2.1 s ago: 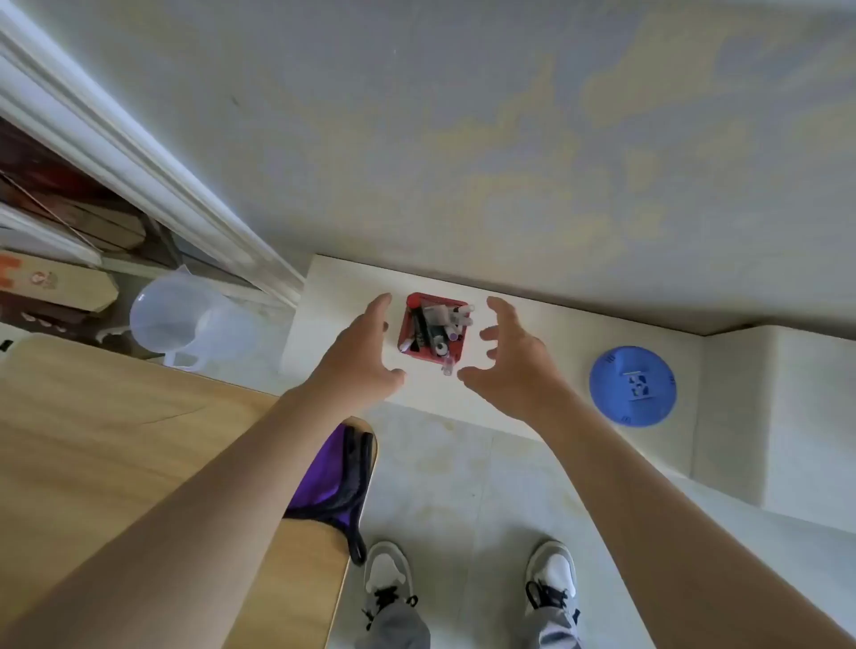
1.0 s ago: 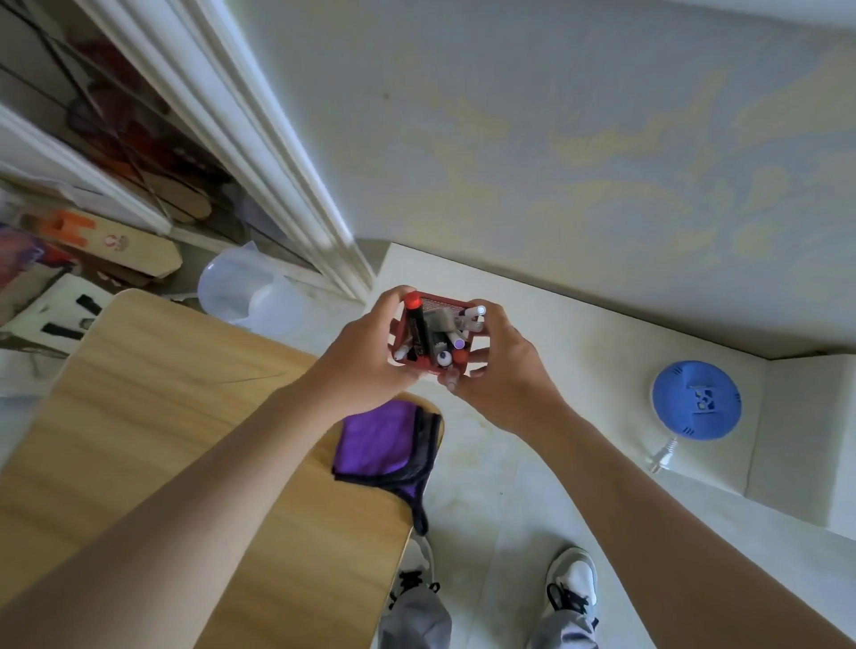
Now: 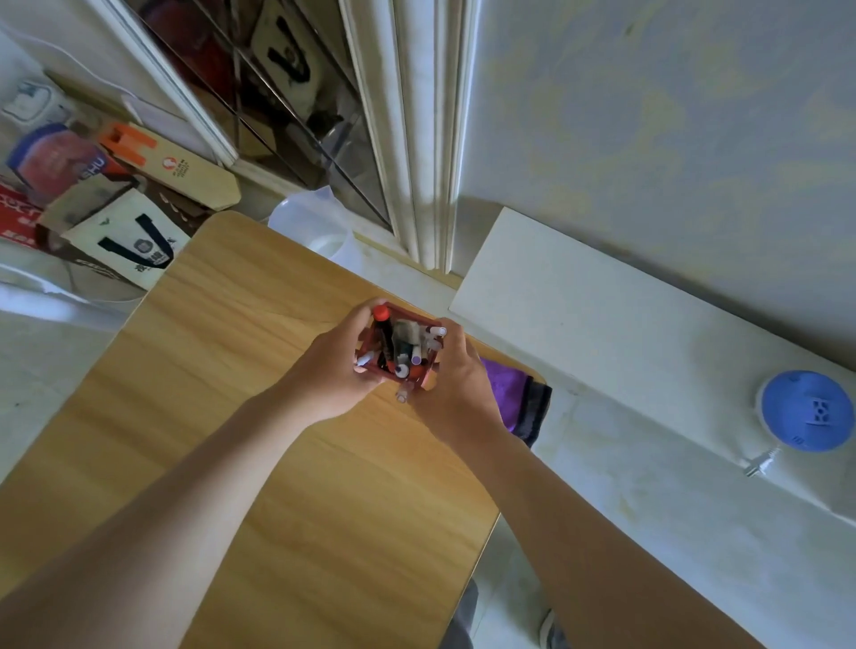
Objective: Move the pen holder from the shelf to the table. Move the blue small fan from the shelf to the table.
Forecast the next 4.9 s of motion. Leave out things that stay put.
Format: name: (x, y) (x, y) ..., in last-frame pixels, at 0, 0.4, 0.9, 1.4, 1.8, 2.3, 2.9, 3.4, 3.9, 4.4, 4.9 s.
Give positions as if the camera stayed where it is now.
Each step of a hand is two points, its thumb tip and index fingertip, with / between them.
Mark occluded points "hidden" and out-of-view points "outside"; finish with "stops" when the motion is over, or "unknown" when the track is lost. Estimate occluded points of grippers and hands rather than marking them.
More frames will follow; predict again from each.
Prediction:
round blue fan with white plug: (807, 411) (807, 411) (807, 411) (807, 411) (807, 411) (807, 410) (802, 413) (733, 419) (476, 457) (379, 423) (384, 414)
left hand: (387, 371)/(388, 298) (397, 361)/(402, 290) (369, 352)/(399, 251) (693, 358)/(700, 284) (806, 405)/(791, 361) (809, 414)/(779, 387) (793, 411)/(780, 387) (727, 430)/(713, 402) (452, 467)/(454, 442) (357, 429)/(358, 403) (361, 417)/(366, 393)
right hand: (403, 386)/(429, 327) (415, 377)/(439, 328) (469, 379)/(498, 317) (686, 388)/(723, 345) outside (846, 424)/(834, 422) (850, 417)/(833, 408) (788, 417)/(771, 408) (518, 457)/(514, 452) (418, 455)/(401, 425) (422, 452)/(406, 422)

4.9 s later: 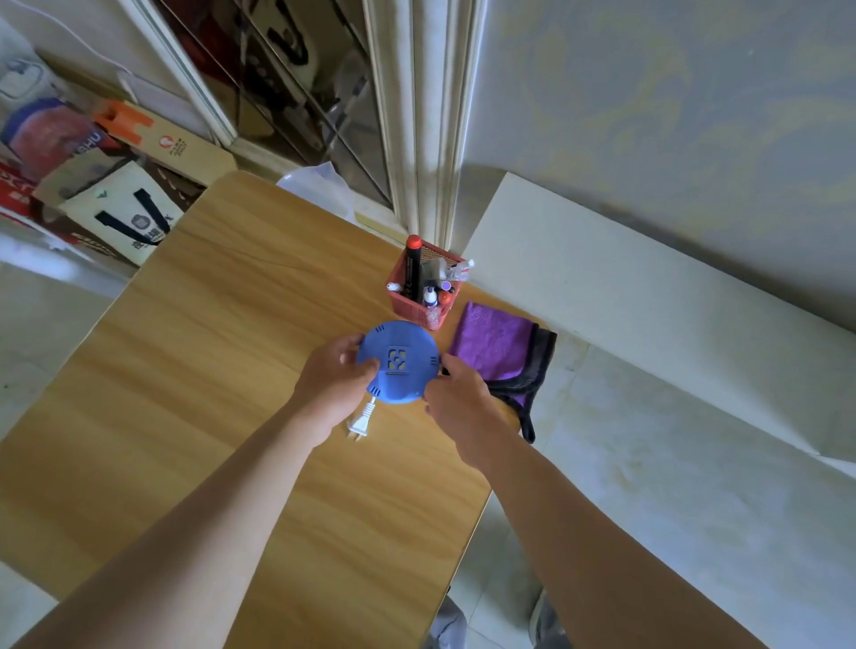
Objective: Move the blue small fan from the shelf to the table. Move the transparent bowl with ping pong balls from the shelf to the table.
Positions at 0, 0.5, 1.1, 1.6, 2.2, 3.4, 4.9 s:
left hand: (376, 361)/(380, 339) (370, 354)/(362, 329) (640, 379)/(610, 319) unknown
right hand: (436, 393)/(420, 366) (440, 394)/(424, 349) (723, 456)/(697, 393) unknown

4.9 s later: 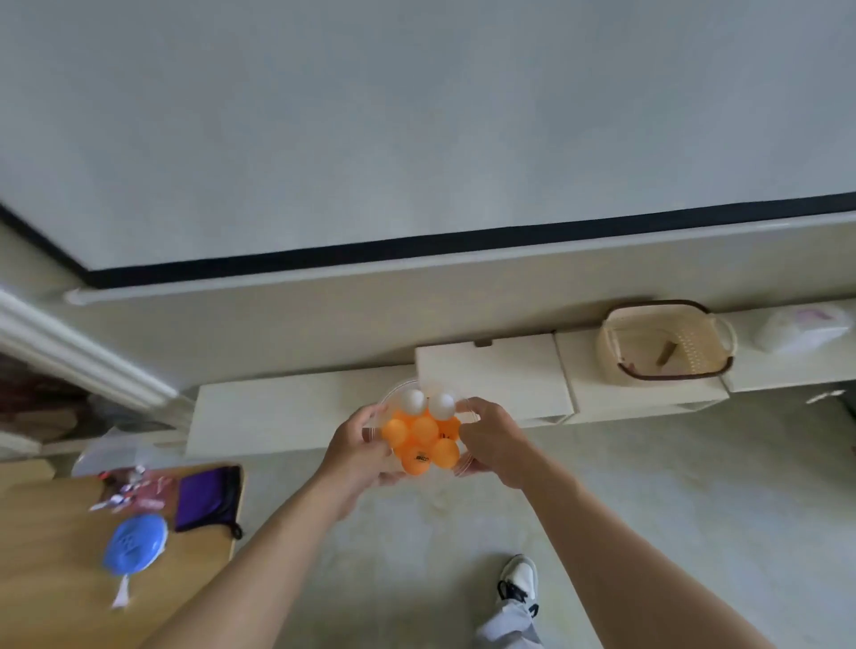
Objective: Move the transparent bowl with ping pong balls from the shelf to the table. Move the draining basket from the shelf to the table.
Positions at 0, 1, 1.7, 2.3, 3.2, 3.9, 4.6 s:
transparent bowl of ping pong balls: (421, 430) (149, 582) (167, 561) stops
left hand: (397, 438)/(392, 403) (105, 600)/(115, 582) (128, 581)/(132, 568) (92, 552)/(94, 550) (452, 502)/(456, 456) (676, 469)/(655, 432) (629, 319)/(609, 309)
right hand: (470, 435)/(450, 409) (184, 582)/(188, 558) (199, 565)/(203, 543) (190, 537)/(214, 520) (550, 517)/(556, 480) (778, 507)/(768, 488) (778, 356)/(780, 361)

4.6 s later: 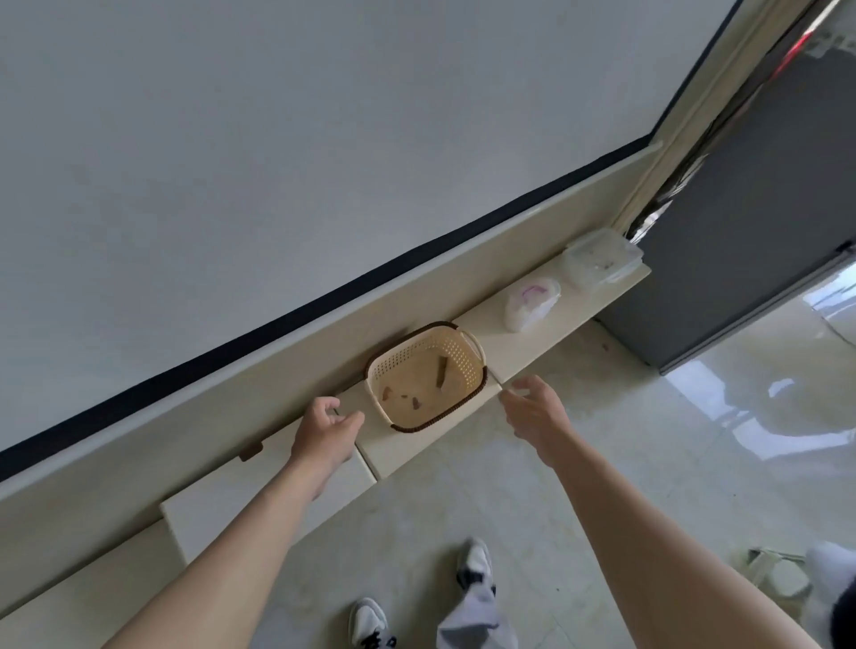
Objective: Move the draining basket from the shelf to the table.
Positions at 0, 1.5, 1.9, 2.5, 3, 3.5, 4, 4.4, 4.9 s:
beige draining basket with brown rim: (425, 376) (423, 373) (370, 431) (231, 629) outside outside outside outside outside
left hand: (360, 415)/(344, 401) (370, 409)/(375, 383) (293, 482)/(301, 447) outside outside outside outside outside outside
right hand: (502, 390)/(508, 385) (477, 353)/(462, 346) (441, 393)/(428, 389) (360, 519)/(341, 504) outside/(354, 633) outside outside outside outside

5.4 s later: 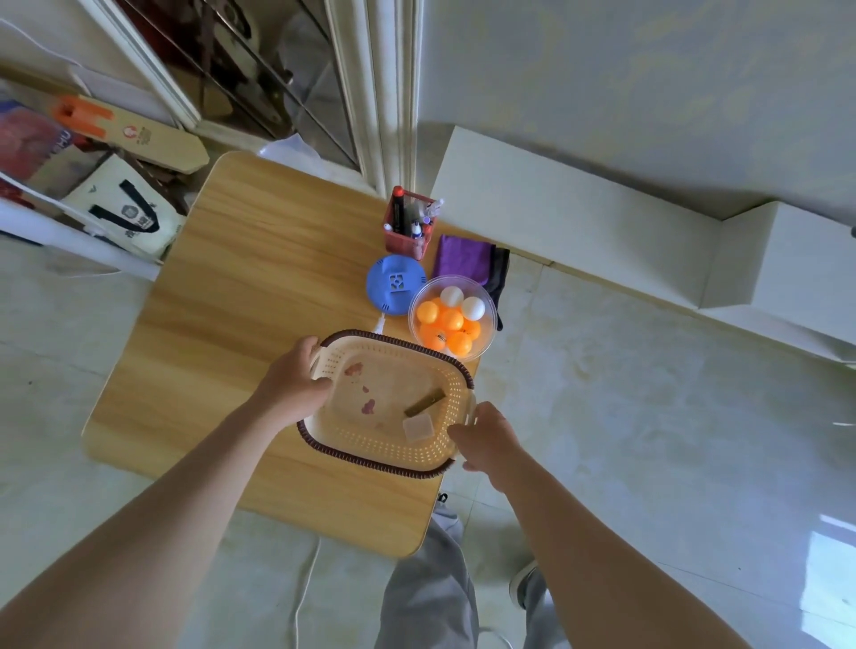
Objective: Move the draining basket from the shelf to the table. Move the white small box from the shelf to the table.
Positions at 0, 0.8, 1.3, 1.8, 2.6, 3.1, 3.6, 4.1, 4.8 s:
left hand: (322, 382)/(313, 336) outside outside outside outside outside outside outside outside
right hand: (459, 433)/(463, 419) outside outside outside outside outside outside outside outside

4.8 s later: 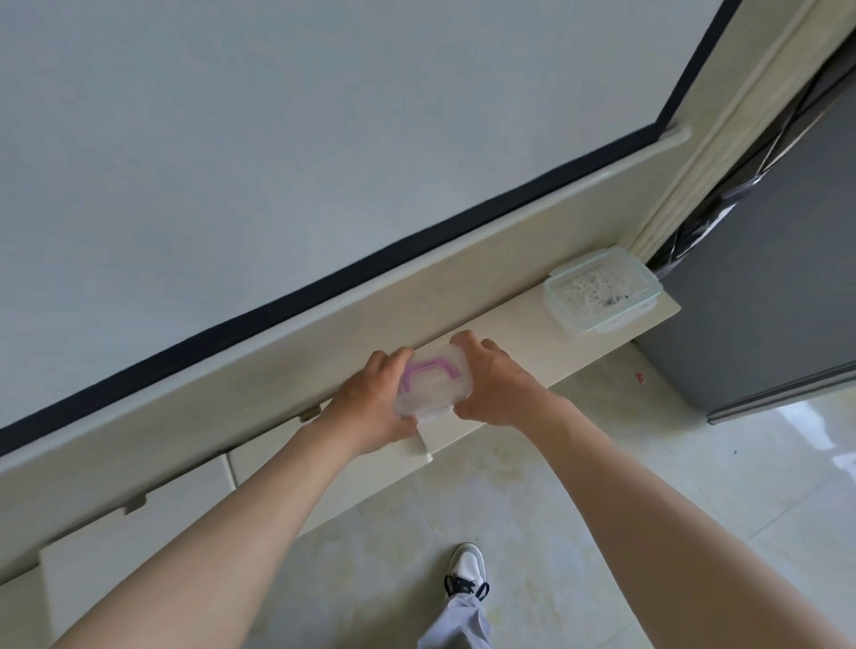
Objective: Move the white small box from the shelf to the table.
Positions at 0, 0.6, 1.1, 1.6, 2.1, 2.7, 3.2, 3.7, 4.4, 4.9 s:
small white box with pink handle: (433, 383) (92, 609) outside outside outside outside outside outside outside outside
left hand: (416, 415)/(411, 359) outside/(44, 561) outside outside outside outside outside outside outside outside
right hand: (458, 402)/(451, 343) outside/(123, 535) outside outside outside outside outside outside outside outside

